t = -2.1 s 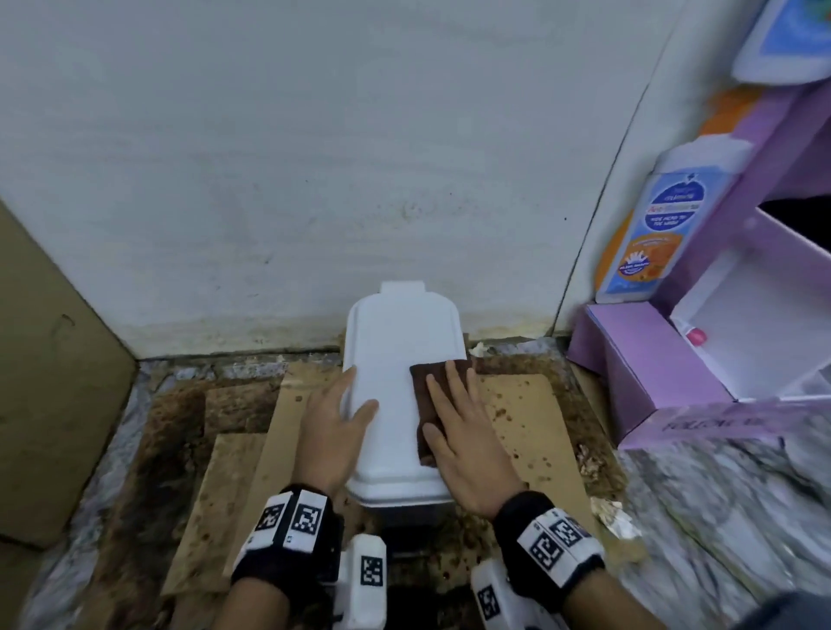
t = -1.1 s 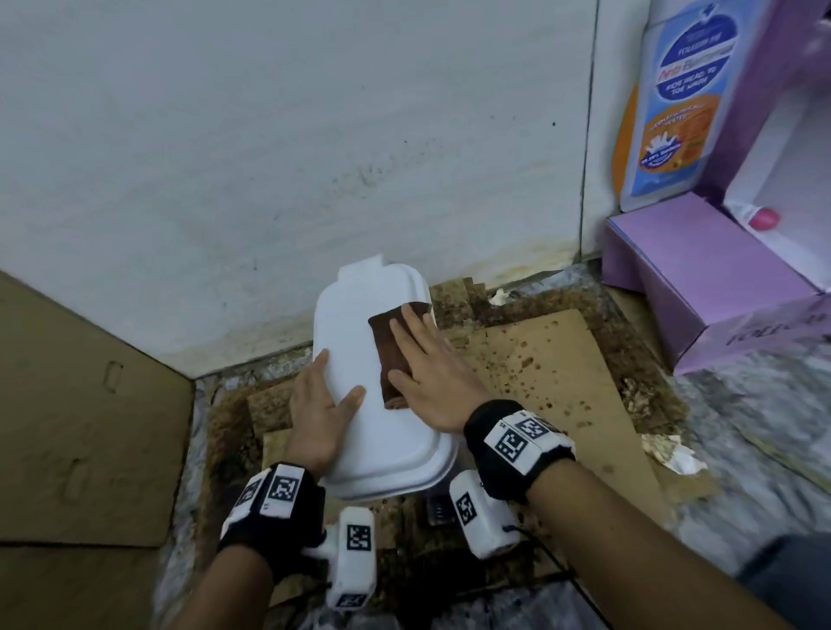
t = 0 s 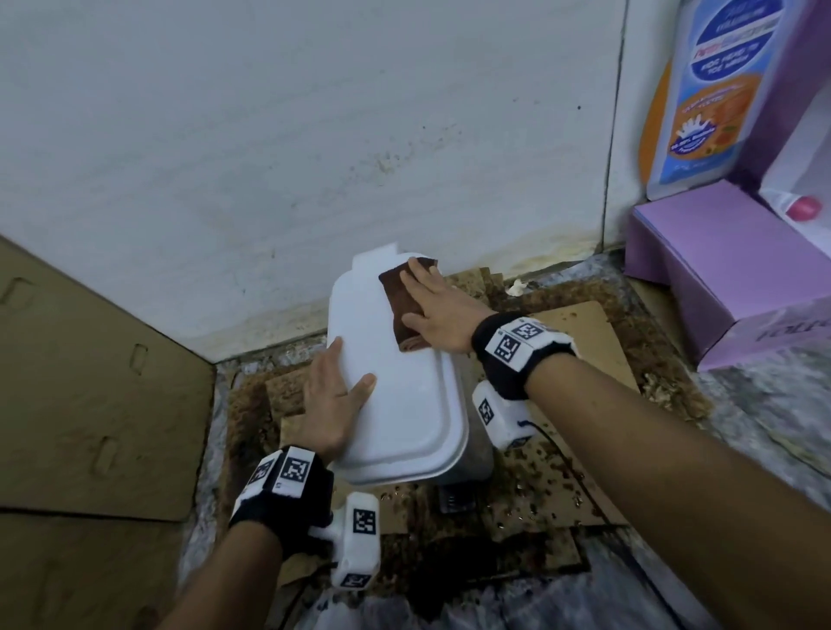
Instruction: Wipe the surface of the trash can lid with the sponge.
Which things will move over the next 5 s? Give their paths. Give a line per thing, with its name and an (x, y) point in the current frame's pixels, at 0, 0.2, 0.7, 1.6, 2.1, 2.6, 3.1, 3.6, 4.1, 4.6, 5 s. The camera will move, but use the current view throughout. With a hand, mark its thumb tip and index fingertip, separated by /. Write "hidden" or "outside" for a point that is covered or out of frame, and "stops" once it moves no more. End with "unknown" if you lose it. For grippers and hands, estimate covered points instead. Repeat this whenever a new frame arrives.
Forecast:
white and gray trash can: (400, 370) (399, 369) (393, 397) (383, 433) (393, 430) (398, 432) (391, 460) (395, 495) (396, 500) (402, 512) (397, 525)
brown sponge pad: (408, 303) (410, 313) (421, 378) (404, 330) (438, 348) (443, 364) (433, 386) (442, 389) (455, 406) (451, 399) (425, 387)
left hand: (370, 375)/(335, 339) (369, 376)/(336, 337) (374, 413)/(339, 361) (365, 469)/(323, 410) (382, 462)/(322, 390) (405, 331)/(341, 272) (394, 351)/(343, 295) (413, 398)/(357, 322) (422, 403)/(367, 324) (442, 416)/(371, 333) (413, 437)/(336, 340)
right hand: (405, 317)/(405, 274) (407, 328)/(409, 283) (417, 396)/(418, 334) (399, 332)/(404, 282) (410, 378)/(436, 308) (423, 392)/(444, 324) (429, 370)/(418, 328) (437, 370)/(415, 348) (451, 386)/(429, 359) (437, 384)/(422, 387) (412, 397)/(400, 376)

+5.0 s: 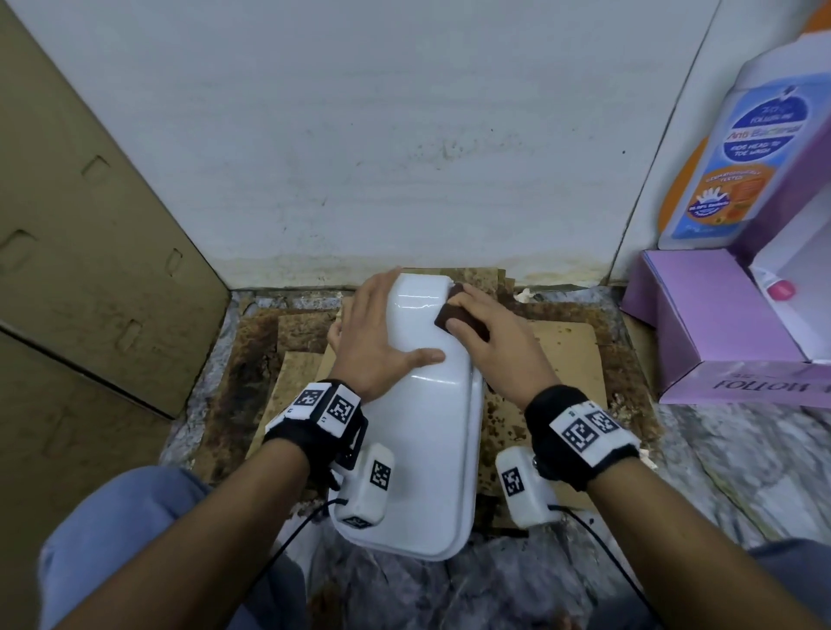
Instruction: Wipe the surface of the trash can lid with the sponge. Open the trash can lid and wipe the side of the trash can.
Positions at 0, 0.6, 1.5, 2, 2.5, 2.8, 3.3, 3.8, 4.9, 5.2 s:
white and gray trash can: (413, 416) (415, 421) (413, 417) (414, 408) (417, 409) (416, 405) (421, 405) (416, 395) (361, 367) (346, 360)
brown sponge pad: (461, 320) (419, 294) (404, 290) (512, 299) (481, 292) (482, 302) (507, 338) (501, 296) (416, 370) (412, 396)
left hand: (447, 349)/(396, 269) (446, 356)/(396, 290) (446, 355)/(388, 291) (441, 341)/(394, 282) (444, 343)/(396, 283) (444, 336)/(398, 281) (448, 339)/(403, 280) (445, 324)/(403, 273) (383, 357)/(309, 301) (349, 357)/(289, 299)
right hand: (450, 322)/(442, 308) (426, 300)/(412, 279) (408, 301)/(394, 271) (507, 297)/(500, 273) (457, 286)/(457, 286) (458, 285)/(457, 286) (463, 290)/(472, 287) (477, 276)/(473, 277) (397, 357)/(415, 343) (420, 367)/(413, 357)

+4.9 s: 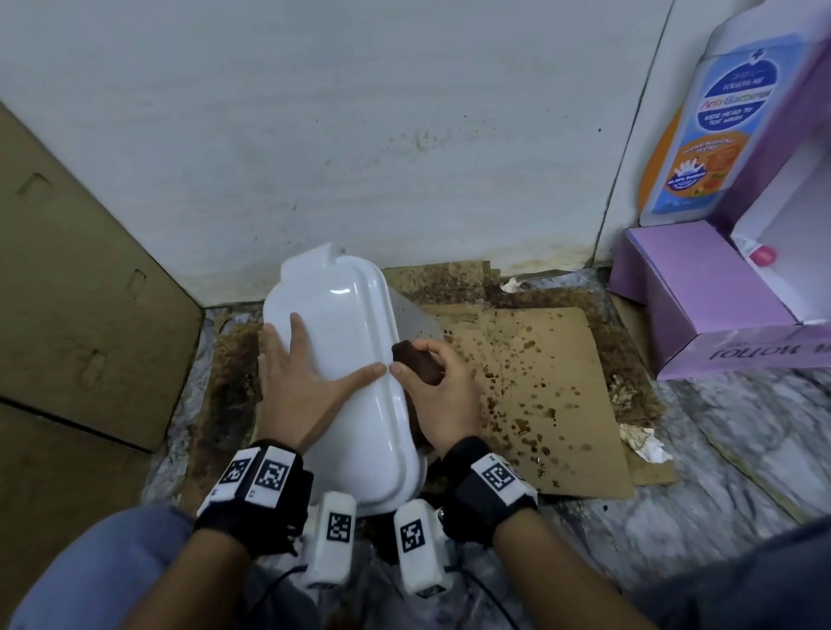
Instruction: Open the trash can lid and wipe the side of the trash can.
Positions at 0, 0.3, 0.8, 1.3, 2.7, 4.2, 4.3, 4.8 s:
white and gray trash can: (355, 377) (337, 370) (346, 347) stops
brown sponge pad: (415, 374) (412, 402) (369, 379) (357, 378) (405, 395) (440, 404) (432, 400) (434, 405)
left hand: (378, 364)/(290, 311) (340, 368)/(267, 311) (326, 332)/(288, 290) (306, 322)/(283, 292) (312, 326)/(277, 293) (303, 324)/(272, 291) stops
right hand: (393, 362)/(411, 345) (418, 370)/(410, 360) (366, 369)/(364, 358) (360, 383)/(357, 351) (400, 393)/(409, 370) (434, 401)/(447, 388) (424, 399)/(437, 383) (431, 404)/(441, 386)

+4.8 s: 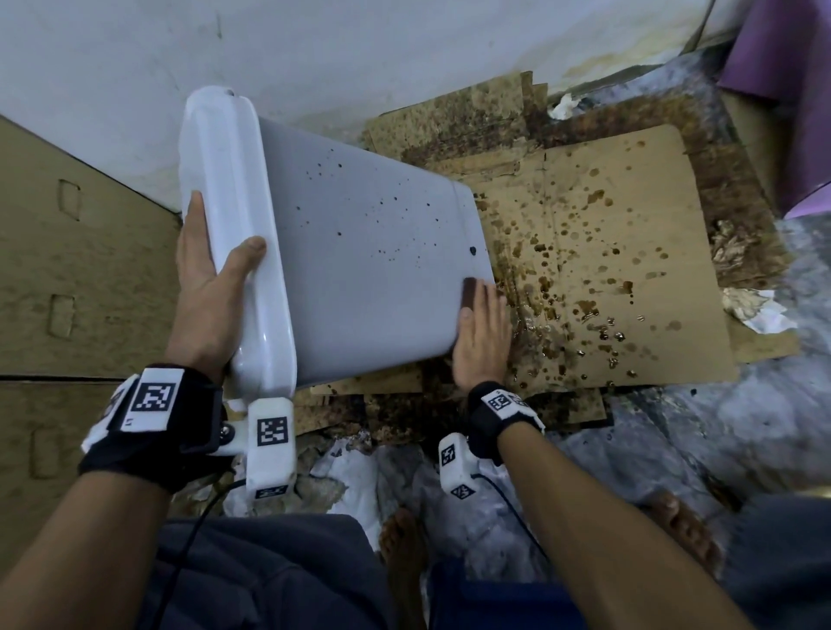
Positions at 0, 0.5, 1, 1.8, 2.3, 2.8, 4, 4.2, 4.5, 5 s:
white and gray trash can: (330, 248) (330, 249) (331, 249) (324, 263) (317, 276) (328, 268) (333, 284) (333, 279) (340, 273) (348, 262)
brown sponge pad: (473, 307) (445, 319) (440, 320) (331, 288) (408, 263) (336, 304) (399, 277) (437, 265) (374, 282) (467, 259)
left hand: (251, 240)/(200, 191) (249, 239)/(201, 192) (250, 240)/(205, 192) (279, 233)/(217, 228) (252, 253)/(171, 209) (284, 260)/(221, 219) (259, 254)/(185, 199) (260, 248)/(188, 195) (269, 243)/(197, 184) (277, 231)/(208, 174)
right hand: (470, 309)/(480, 279) (435, 326)/(451, 296) (421, 331)/(438, 299) (336, 320)/(320, 266) (397, 272)/(405, 227) (334, 320)/(337, 256) (387, 287)/(397, 238) (417, 281)/(436, 239) (358, 306)/(364, 249) (448, 267)/(464, 235)

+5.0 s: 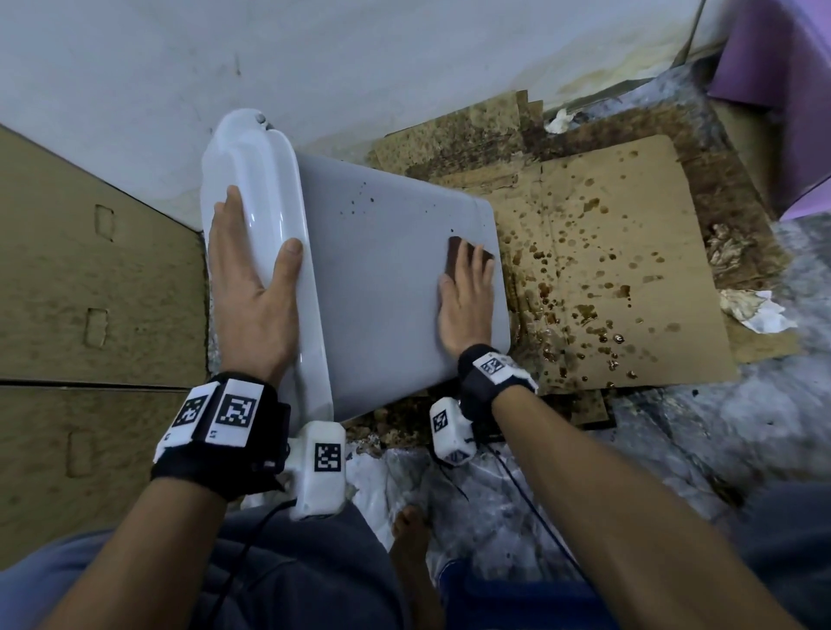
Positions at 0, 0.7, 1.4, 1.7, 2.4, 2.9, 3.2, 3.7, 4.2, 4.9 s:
white and gray trash can: (351, 270) (342, 275) (342, 280) (343, 282) (343, 306) (344, 315) (346, 305) (342, 301) (337, 304) (336, 310)
brown sponge pad: (465, 266) (477, 272) (469, 272) (356, 284) (359, 212) (325, 233) (320, 236) (365, 233) (436, 237) (461, 240)
left hand: (286, 244)/(227, 195) (278, 250)/(220, 204) (276, 257)/(216, 210) (281, 256)/(220, 207) (316, 288)/(244, 198) (275, 225)/(187, 173) (270, 234)/(227, 190) (269, 223)/(226, 183) (249, 234)/(209, 197) (238, 245)/(197, 207)
right hand: (446, 274)/(461, 244) (463, 280)/(470, 262) (458, 274)/(472, 251) (344, 300)/(349, 246) (351, 205)/(344, 158) (319, 242)/(312, 190) (307, 265)/(307, 199) (352, 241)/(357, 190) (424, 237)/(439, 200) (452, 236)/(468, 204)

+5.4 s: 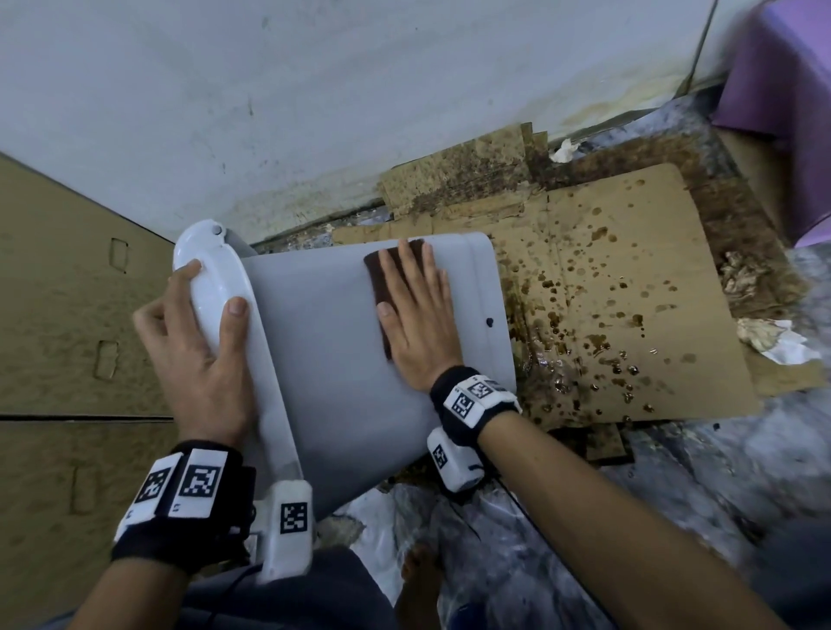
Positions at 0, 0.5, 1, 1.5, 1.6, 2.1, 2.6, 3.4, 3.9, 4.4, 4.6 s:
white and gray trash can: (340, 361) (341, 354) (350, 346) (360, 359) (365, 361) (386, 405) (387, 417) (392, 428) (399, 429) (406, 439) (404, 437)
brown sponge pad: (395, 284) (448, 285) (488, 270) (322, 266) (326, 264) (349, 370) (339, 381) (350, 381) (361, 378) (477, 380) (371, 396)
left hand: (230, 302)/(195, 267) (240, 290)/(200, 253) (258, 281)/(217, 240) (268, 286)/(230, 240) (278, 297)/(242, 244) (207, 275)/(183, 230) (251, 283)/(224, 262) (235, 322)/(238, 272) (254, 332)/(243, 277) (261, 344)/(248, 285) (257, 344)/(246, 286)
right hand: (386, 300)/(389, 249) (432, 290)/(447, 253) (485, 271)/(480, 259) (315, 299)/(305, 235) (322, 297)/(310, 233) (347, 388)/(330, 324) (331, 396)/(321, 326) (340, 383)/(332, 323) (345, 372)/(347, 310) (468, 383)/(468, 329) (352, 428)/(355, 349)

